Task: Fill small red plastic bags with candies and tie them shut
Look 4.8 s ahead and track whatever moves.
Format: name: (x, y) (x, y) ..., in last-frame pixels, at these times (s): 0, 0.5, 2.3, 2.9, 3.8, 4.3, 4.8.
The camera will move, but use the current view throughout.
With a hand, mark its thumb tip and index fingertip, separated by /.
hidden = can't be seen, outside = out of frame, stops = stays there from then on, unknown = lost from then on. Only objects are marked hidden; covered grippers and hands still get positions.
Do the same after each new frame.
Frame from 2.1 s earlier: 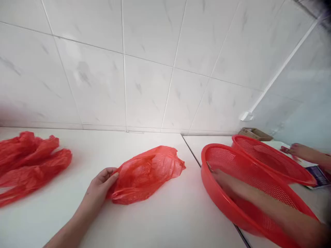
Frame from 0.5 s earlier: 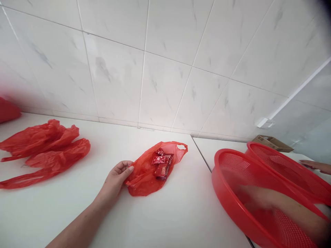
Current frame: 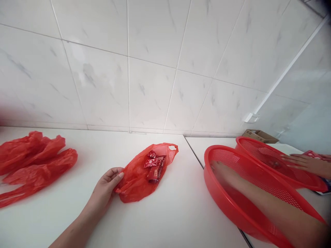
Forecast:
small red plastic bag: (145, 173) (145, 173) (149, 173) (145, 163) (143, 196) (144, 181) (145, 179)
handful of red wrapped candies: hidden (212, 144) (129, 176) hidden hidden hidden hidden
left hand: (125, 173)/(125, 173) (123, 174)/(123, 174) (133, 194)/(130, 174) (94, 154)/(102, 151) (136, 146)/(141, 136) (141, 147)/(148, 149) (136, 147)/(136, 151)

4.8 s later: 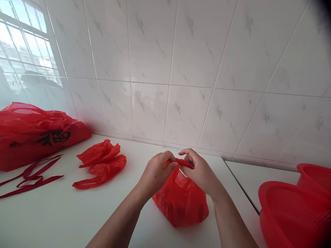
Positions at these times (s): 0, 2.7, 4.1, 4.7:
small red plastic bag: (105, 171) (105, 171) (166, 167) (168, 167)
left hand: (174, 163)/(174, 167) (63, 190)/(72, 175) (143, 165)/(142, 166) (163, 176)/(158, 166)
right hand: (181, 166)/(178, 158) (196, 173)/(195, 171) (199, 168)/(199, 173) (199, 166)/(197, 168)

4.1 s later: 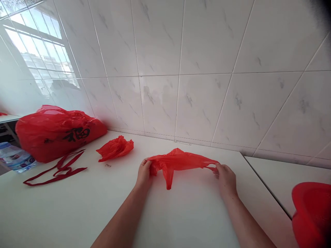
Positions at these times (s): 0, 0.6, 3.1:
small red plastic bag: (178, 162) (181, 163) (203, 213)
left hand: (155, 160)/(154, 161) (176, 171)/(170, 161) (179, 197)/(187, 201)
right hand: (214, 163)/(215, 169) (215, 162)/(212, 164) (211, 195)/(212, 199)

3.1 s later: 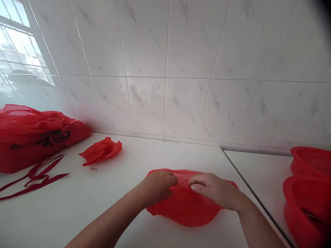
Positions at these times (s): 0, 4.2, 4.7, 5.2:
small red plastic bag: (189, 200) (197, 193) stops
left hand: (169, 190)/(176, 193) (164, 181)/(163, 183) stops

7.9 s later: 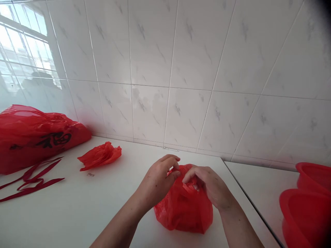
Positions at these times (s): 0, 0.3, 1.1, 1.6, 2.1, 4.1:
small red plastic bag: (184, 205) (184, 207) (189, 208) (193, 212) (179, 220) hidden
left hand: (175, 171)/(177, 176) (178, 179)/(178, 184) (163, 224)/(159, 227) (187, 205)/(187, 199) (163, 210)/(178, 203) (103, 151)/(101, 149)
right hand: (192, 171)/(186, 186) (190, 173)/(188, 165) (203, 177)/(200, 174) (211, 169)/(206, 172) (206, 173)/(207, 174) (202, 176)/(201, 176)

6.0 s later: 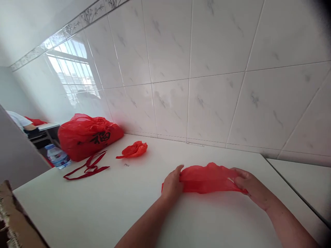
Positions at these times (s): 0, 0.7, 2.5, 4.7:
small red plastic bag: (207, 179) (204, 173) (212, 193) (241, 212)
left hand: (184, 184)/(186, 170) (181, 172)/(182, 166) (191, 185)/(199, 179) (194, 181)/(188, 164)
right hand: (232, 176)/(226, 174) (243, 161)/(260, 148) (227, 192)/(216, 181) outside

